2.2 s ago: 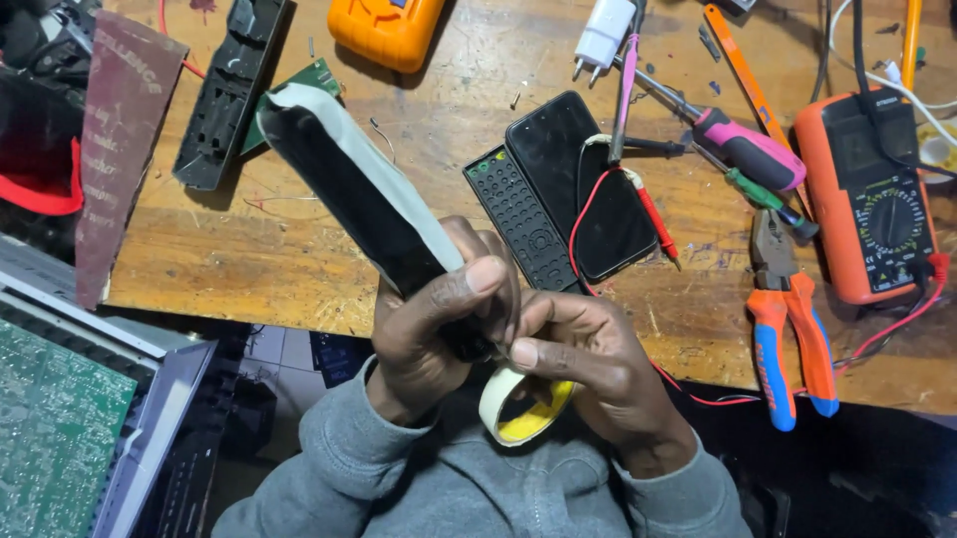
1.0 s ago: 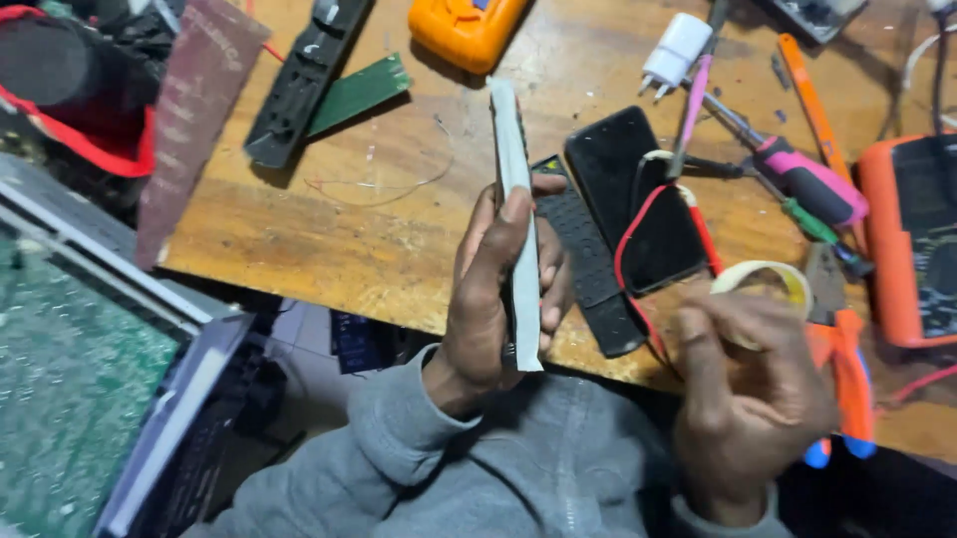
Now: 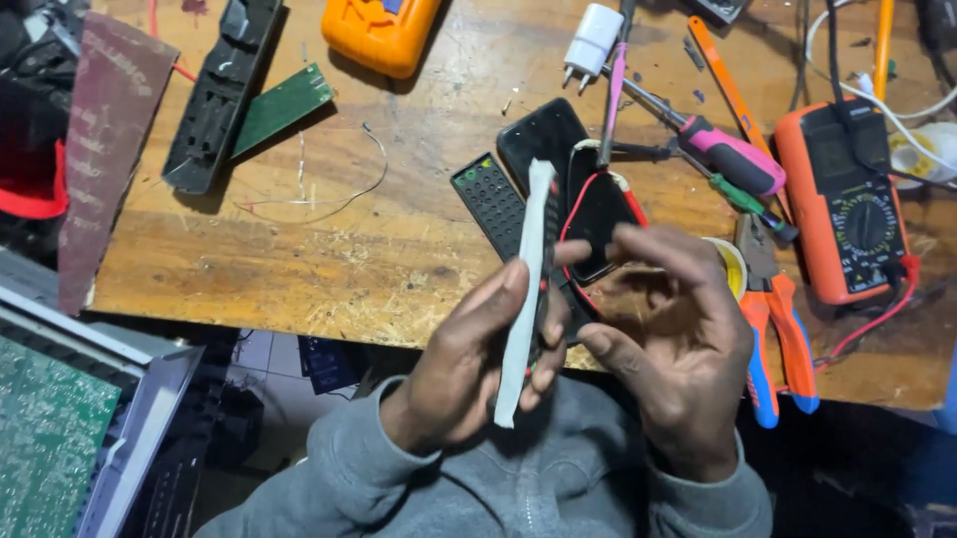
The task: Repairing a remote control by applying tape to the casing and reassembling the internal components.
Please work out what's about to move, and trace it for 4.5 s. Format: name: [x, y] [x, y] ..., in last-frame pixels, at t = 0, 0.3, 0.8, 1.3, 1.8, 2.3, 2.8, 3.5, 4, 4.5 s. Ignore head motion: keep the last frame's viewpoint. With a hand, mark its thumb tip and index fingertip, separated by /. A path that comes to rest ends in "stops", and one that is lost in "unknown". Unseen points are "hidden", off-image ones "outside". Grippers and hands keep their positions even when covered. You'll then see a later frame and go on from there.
black remote with white taped edges: [529, 291] [567, 314] [576, 358] [593, 320] [580, 328] [580, 371] [570, 337] [594, 299] [576, 290] [570, 277]
left hand: [520, 273]/[582, 249] [550, 308]/[565, 295] [572, 333]/[592, 336] [599, 356]/[589, 308] [607, 370]/[561, 292] [606, 396]/[582, 353] [584, 355]/[559, 319] [576, 361]/[565, 320] [548, 323]/[554, 324] [530, 312]/[543, 318]
right hand: [590, 329]/[627, 238] [557, 340]/[623, 194] [627, 294]/[636, 240] [644, 295]/[649, 255] [647, 294]/[643, 275] [652, 377]/[652, 358] [606, 337]/[627, 304] [645, 271]/[660, 196] [612, 274]/[629, 203] [570, 311]/[589, 235]

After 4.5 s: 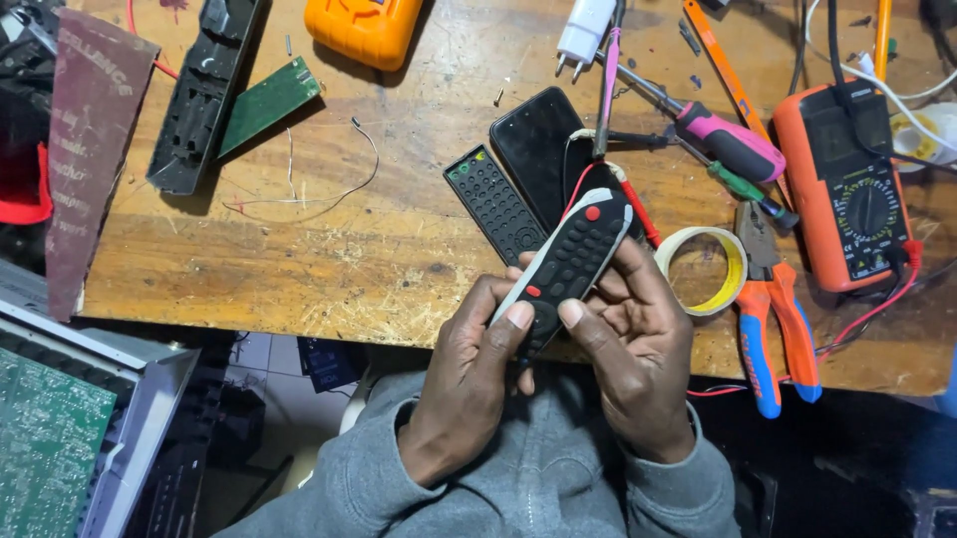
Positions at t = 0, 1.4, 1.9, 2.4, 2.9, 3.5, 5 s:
black remote with white taped edges: [564, 269] [551, 274] [571, 281] [597, 277] [605, 271] [584, 276] [577, 287]
left hand: [523, 306]/[537, 312] [526, 329]/[532, 297] [549, 332]/[545, 309] [559, 316]/[566, 322] [574, 307]/[583, 285] [564, 309]/[560, 263] [495, 355]/[476, 281]
right hand: [565, 305]/[583, 225] [539, 309]/[560, 252] [583, 292]/[585, 260] [643, 262]/[600, 239] [595, 259]/[640, 210] [604, 250]/[637, 185] [693, 242]/[661, 219]

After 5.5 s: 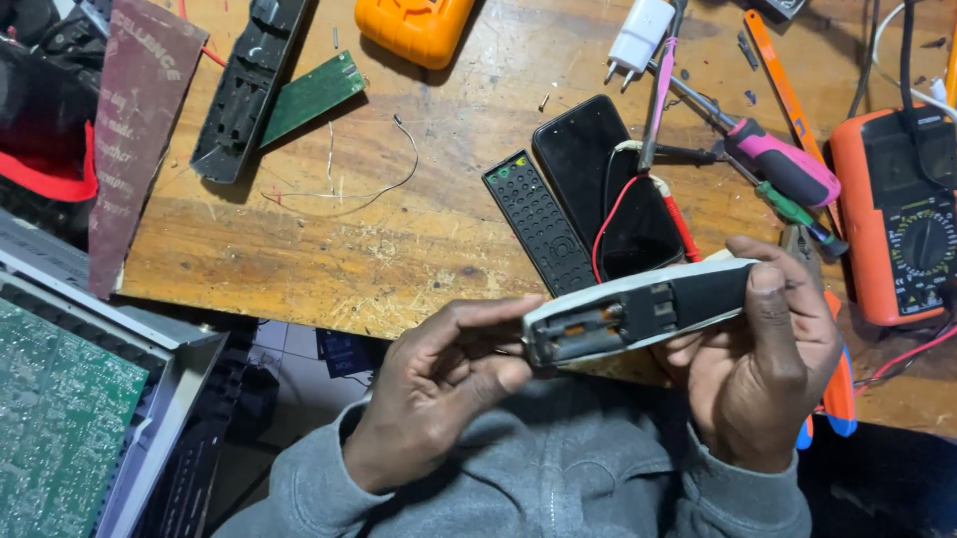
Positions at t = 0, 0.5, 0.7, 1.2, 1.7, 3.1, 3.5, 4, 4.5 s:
black remote with white taped edges: [643, 312] [617, 338] [606, 342] [640, 350] [653, 330] [578, 305] [549, 309] [457, 240] [422, 226]
black remote keypad cover: [546, 233] [546, 233] [546, 233] [546, 233] [546, 233] [546, 233] [546, 233] [546, 233] [552, 253]
left hand: [524, 376]/[534, 307] [525, 369]/[565, 342] [527, 362]/[568, 341] [573, 411]/[614, 351] [537, 322]/[563, 307] [531, 312]/[567, 312] [510, 311]/[536, 335] [462, 266]/[450, 235] [459, 257]/[417, 225]
right hand: [771, 269]/[731, 251] [698, 280]/[664, 263] [678, 283]/[640, 267] [713, 283]/[673, 264] [788, 312]/[765, 276] [569, 354]/[648, 260] [642, 299]/[654, 238] [625, 303]/[596, 279] [554, 306]/[596, 246]

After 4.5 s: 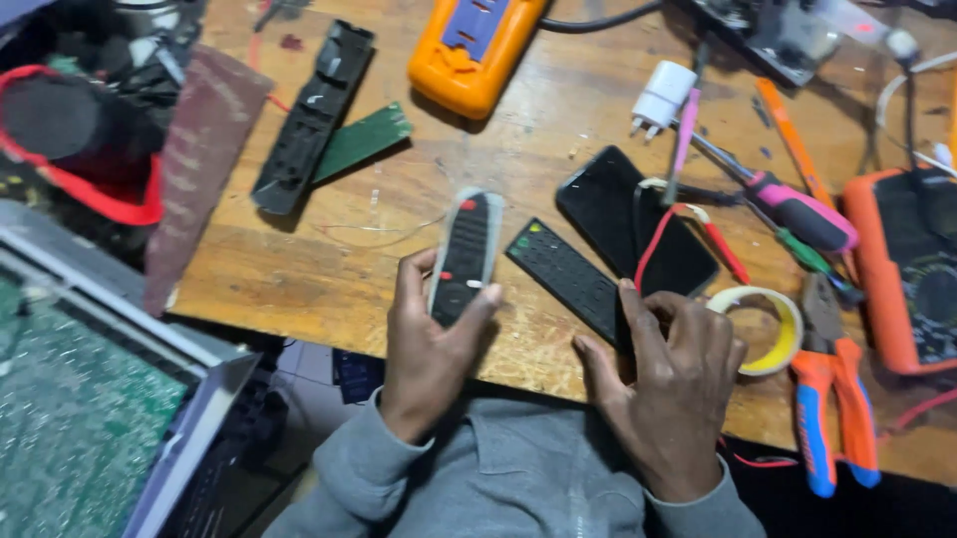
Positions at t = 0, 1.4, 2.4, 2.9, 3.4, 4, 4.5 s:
black remote back casing: [314, 118] [447, 180] [581, 241] [560, 246] [596, 231] [651, 196] [687, 190]
narrow green circuit board: [360, 142] hidden [641, 407] [576, 358] [724, 261] [767, 236] [710, 224]
black remote keypad cover: [583, 291] [536, 252] stops
left hand: [497, 291]/[456, 260] [431, 254]/[436, 147] [539, 221]/[582, 201] [519, 227]/[595, 246] [565, 232]/[606, 236] [620, 234]/[643, 188] [650, 256]/[663, 190]
right hand: [583, 342]/[625, 287] [598, 313]/[602, 247] [682, 395]/[685, 341] [626, 390]/[647, 335] [681, 366]/[721, 303] [640, 330]/[700, 265] [628, 324]/[678, 261]

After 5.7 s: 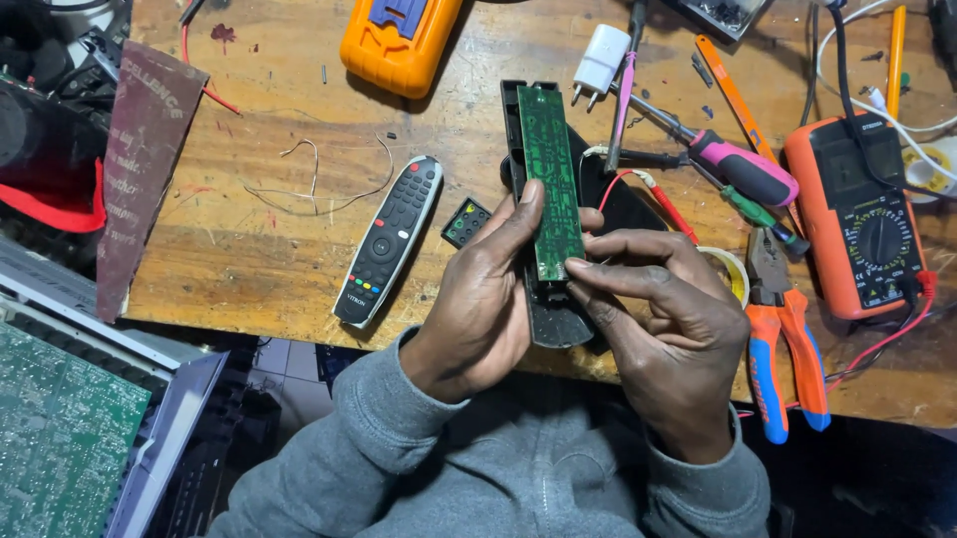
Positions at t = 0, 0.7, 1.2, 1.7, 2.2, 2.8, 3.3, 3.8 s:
black remote back casing: [526, 214] [531, 214] [527, 209] [525, 208] [530, 207] [551, 231] [588, 267] [606, 278]
narrow green circuit board: [550, 182] [555, 184] [556, 184] [549, 182] [553, 183] [582, 212] [615, 265] [612, 267]
left hand: [534, 189]/[571, 195] [521, 193]/[581, 207] [517, 192]/[569, 201] [514, 192]/[570, 209] [543, 202]/[576, 214] [578, 257]/[590, 223] [596, 298]/[613, 255] [597, 300]/[622, 273]
right hand: [569, 279]/[577, 264] [570, 281]/[579, 269] [574, 282]/[584, 273] [560, 286]/[571, 278] [567, 292]/[568, 286] [649, 262]/[654, 236] [653, 220]/[696, 172] [659, 217]/[693, 193]

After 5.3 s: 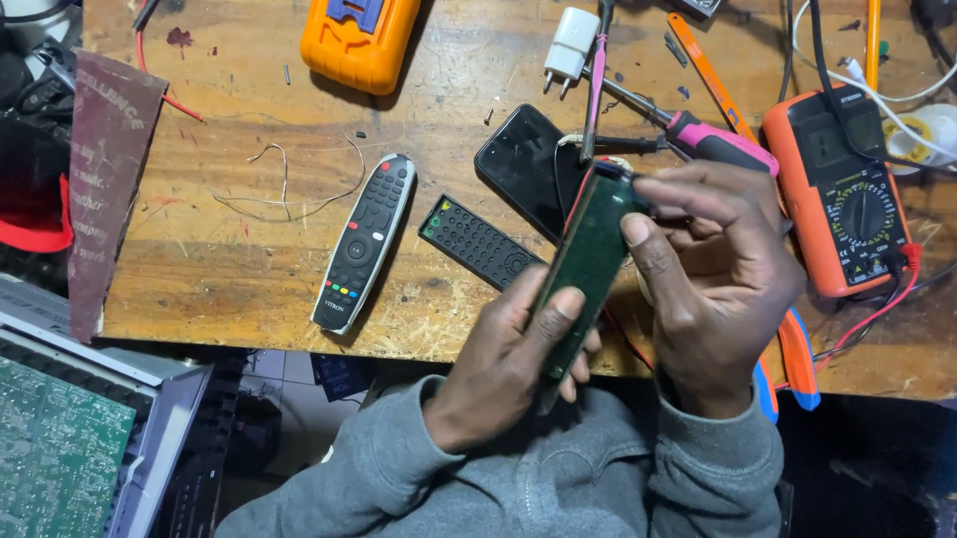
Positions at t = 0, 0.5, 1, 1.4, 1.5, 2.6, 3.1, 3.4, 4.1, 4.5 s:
black remote back casing: [576, 284] [359, 226] [409, 246] [478, 252] [479, 252] [472, 235] [527, 313] [538, 316] [554, 314] [553, 303]
narrow green circuit board: [586, 272] [354, 209] [404, 230] [481, 232] [484, 232] hidden hidden hidden hidden hidden
black remote keypad cover: [499, 259] [503, 265] [560, 248] [504, 240] [499, 240] [491, 265] [538, 320] [552, 327] [576, 315] [579, 300]
left hand: [578, 299]/[590, 302] [332, 221]/[393, 222] [370, 237]/[450, 231] [452, 236]/[484, 197] [454, 246]/[473, 197] [476, 258]/[519, 220] [532, 312]/[555, 301] [533, 322]/[564, 272] [556, 316]/[570, 257] [565, 304]/[577, 245]
right hand: [632, 211]/[654, 189] [515, 298]/[531, 243] [559, 267]/[579, 256] [544, 276]/[524, 221] [534, 277]/[525, 217] [484, 320]/[519, 235] [567, 271]/[584, 230] [588, 272]/[598, 213] [583, 273]/[617, 220] [589, 259]/[621, 200]

